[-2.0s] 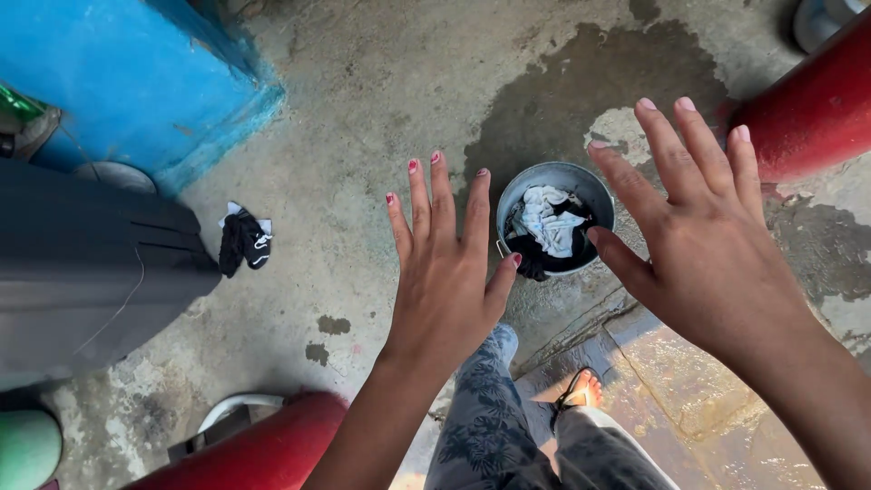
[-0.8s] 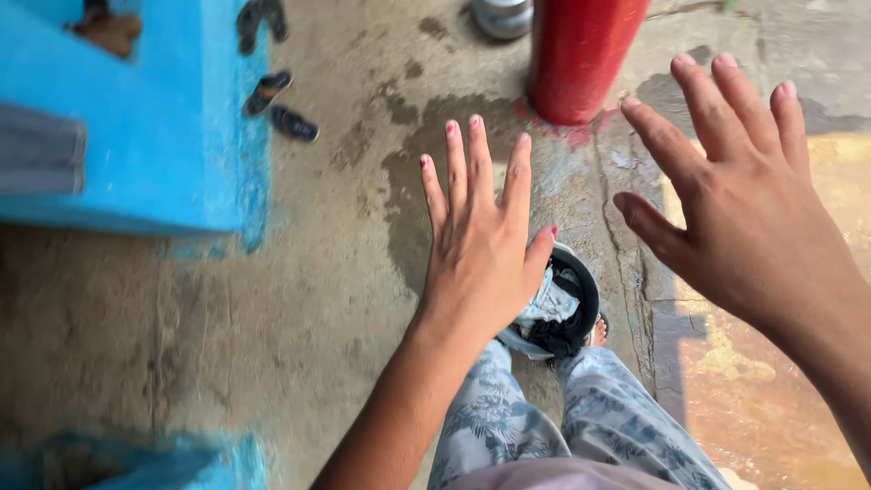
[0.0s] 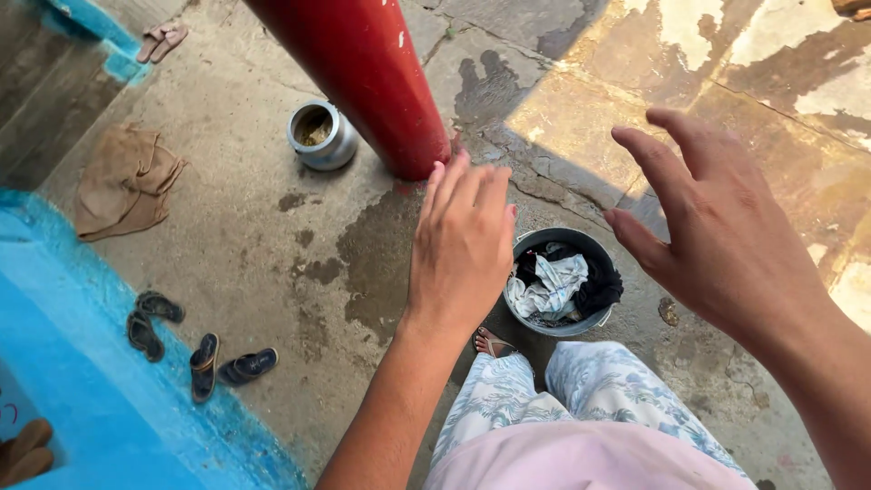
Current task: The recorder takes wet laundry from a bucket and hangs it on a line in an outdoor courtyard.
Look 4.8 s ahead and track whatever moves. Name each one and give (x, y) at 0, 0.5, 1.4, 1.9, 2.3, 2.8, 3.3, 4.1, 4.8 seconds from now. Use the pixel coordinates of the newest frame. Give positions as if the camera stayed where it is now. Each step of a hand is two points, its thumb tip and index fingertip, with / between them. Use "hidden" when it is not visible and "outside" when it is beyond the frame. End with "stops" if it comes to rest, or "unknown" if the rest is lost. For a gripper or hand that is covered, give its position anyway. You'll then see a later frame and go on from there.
white cloth with blue stains: (551, 284) (551, 284) (551, 284) (551, 284) (567, 265) (575, 258) (644, 186) (823, 69) outside
left hand: (517, 214)/(500, 167) (597, 242)/(569, 249) (574, 217)/(604, 156) (547, 271)/(566, 249) (542, 291)/(553, 264) (556, 275)/(576, 251) (637, 187)/(627, 171) outside unknown
right hand: (613, 216)/(628, 130) (715, 264)/(717, 267) (630, 237)/(658, 175) (570, 294)/(578, 268) (547, 312)/(555, 284) (572, 268)/(574, 262) (653, 180)/(660, 170) outside outside

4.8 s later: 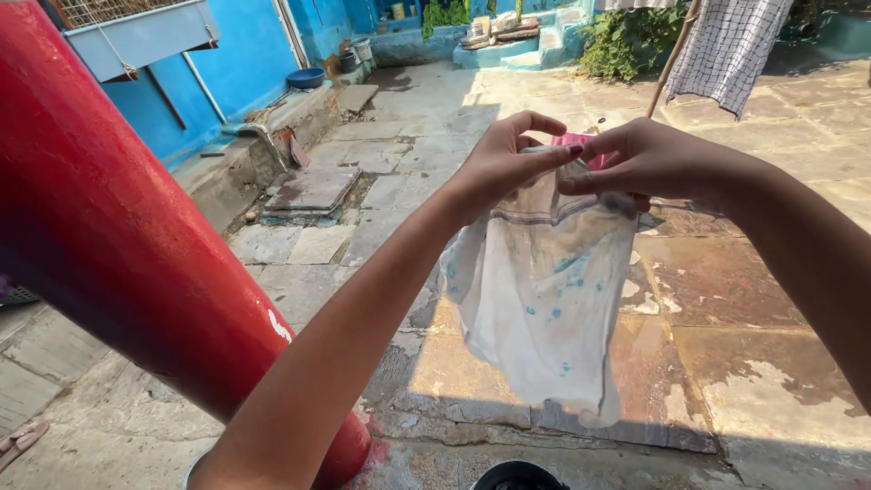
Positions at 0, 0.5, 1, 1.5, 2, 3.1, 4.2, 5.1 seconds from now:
white cloth with blue stains: (544, 293) (597, 271) (592, 180) (559, 318) (603, 161) (618, 164) (584, 340) (599, 280)
left hand: (577, 158)/(564, 138) (519, 237)/(517, 235) (491, 68)/(514, 9) (471, 222)/(471, 241) (524, 174)/(540, 149) (511, 237)/(502, 245) (507, 263)/(496, 279) (504, 181)/(502, 188)
right hand: (575, 192)/(575, 187) (726, 116)/(720, 122) (724, 54)/(734, 42) (659, 225)/(659, 233) (661, 164)/(714, 134) (685, 244)/(690, 249) (696, 282)/(692, 285) (697, 222)/(700, 221)

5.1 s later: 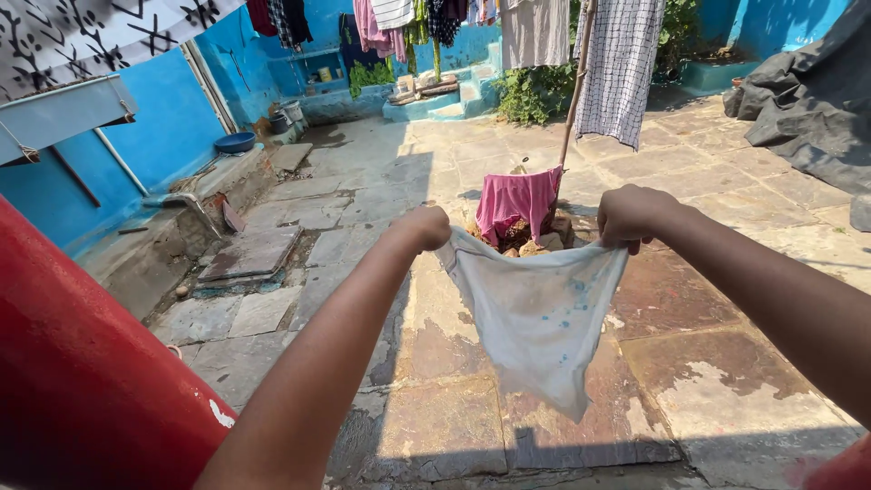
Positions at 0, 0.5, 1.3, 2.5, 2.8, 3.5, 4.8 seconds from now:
white cloth with blue stains: (538, 313) (506, 274) (492, 415) hidden hidden hidden hidden
left hand: (437, 230)/(437, 236) (410, 165)/(412, 143) (462, 196)/(349, 65) unknown
right hand: (611, 249)/(613, 247) (619, 146)/(629, 140) (599, 167)/outside unknown

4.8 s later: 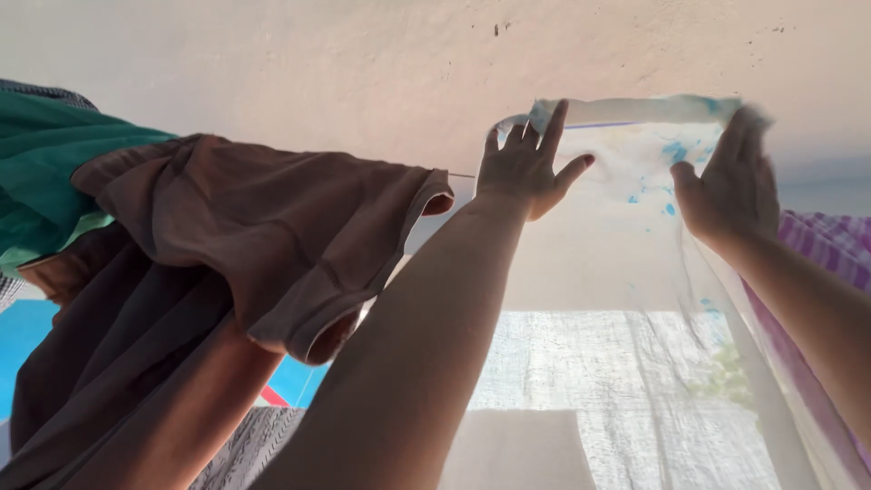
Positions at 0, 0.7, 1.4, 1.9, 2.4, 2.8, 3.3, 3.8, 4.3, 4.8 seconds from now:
white cloth with blue stains: (619, 306) (615, 359) (610, 440) outside outside outside outside hidden hidden hidden
left hand: (587, 159)/(558, 107) (575, 192)/(544, 203) (584, 254)/(541, 196) (609, 435)/(554, 326) outside unknown
right hand: (673, 167)/(729, 132) (628, 213)/(659, 230) (599, 259)/(624, 209) (627, 400)/(657, 320) outside unknown

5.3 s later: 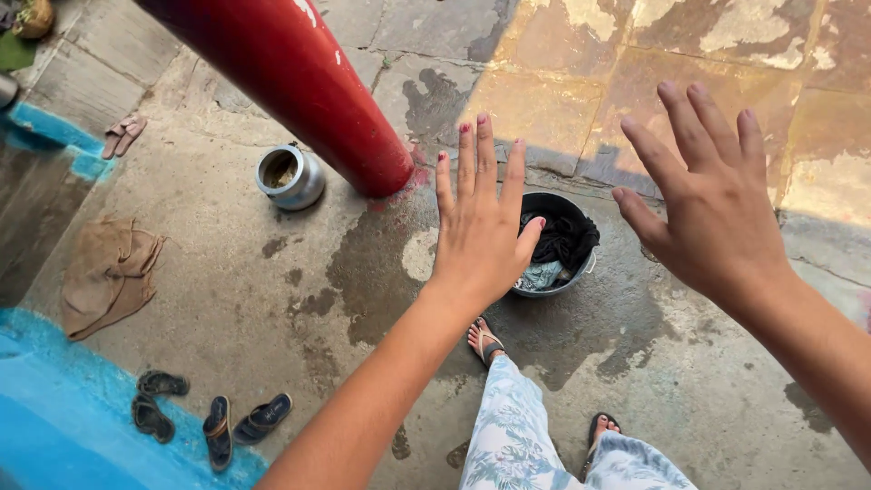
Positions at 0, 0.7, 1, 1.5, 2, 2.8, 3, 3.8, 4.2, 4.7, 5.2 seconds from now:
black garment with red-white tags: (562, 240) (562, 240) (562, 240) (570, 235) (561, 225) (555, 121) (541, 90) outside outside (618, 50) (606, 68)
left hand: (541, 219)/(513, 136) (528, 244)/(528, 209) (534, 262)/(531, 230) (558, 264)/(546, 234) (560, 233)/(562, 224) (566, 90)/(562, 98) outside/(564, 24) outside outside (556, 8)/(533, 47) outside
right hand: (617, 194)/(629, 122) (551, 256)/(553, 227) (557, 265)/(551, 231) (580, 255)/(586, 251) (570, 214)/(567, 212) (583, 90)/(579, 41) (556, 64)/outside outside (655, 13)/outside outside outside

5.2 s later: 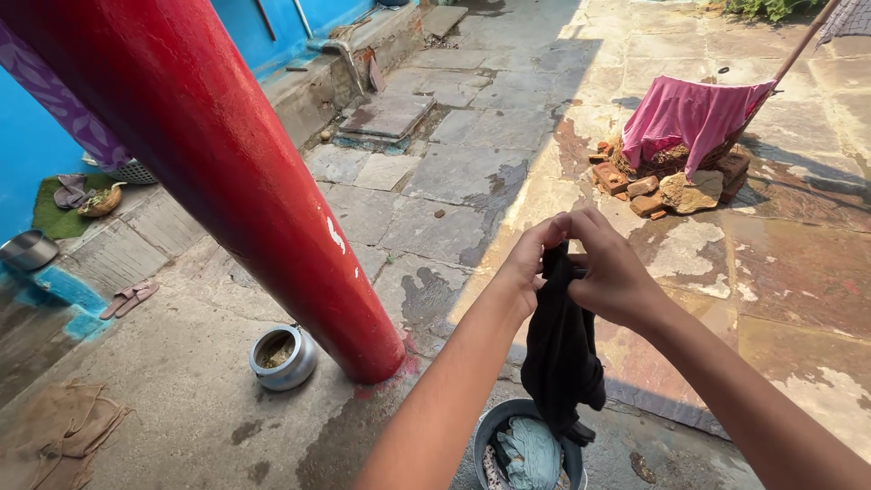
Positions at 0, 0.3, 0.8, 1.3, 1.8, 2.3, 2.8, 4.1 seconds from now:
black garment with red-white tags: (561, 340) (550, 344) (548, 329) (575, 325) (558, 321) (553, 325) (578, 234) (566, 316)
left hand: (563, 214)/(576, 234) (578, 226)/(569, 235) (564, 228)/(538, 221) (598, 267)/(581, 229) (586, 245)/(565, 208) (556, 236)/(542, 232) (540, 94)/(533, 113) (567, 273)/(546, 244)
right hand: (565, 278)/(554, 240) (566, 294)/(576, 220) (589, 284)/(580, 275) (590, 245)/(595, 216) (591, 274)/(596, 263) (560, 285)/(565, 207) (549, 324)/(552, 306) (568, 263)/(552, 231)

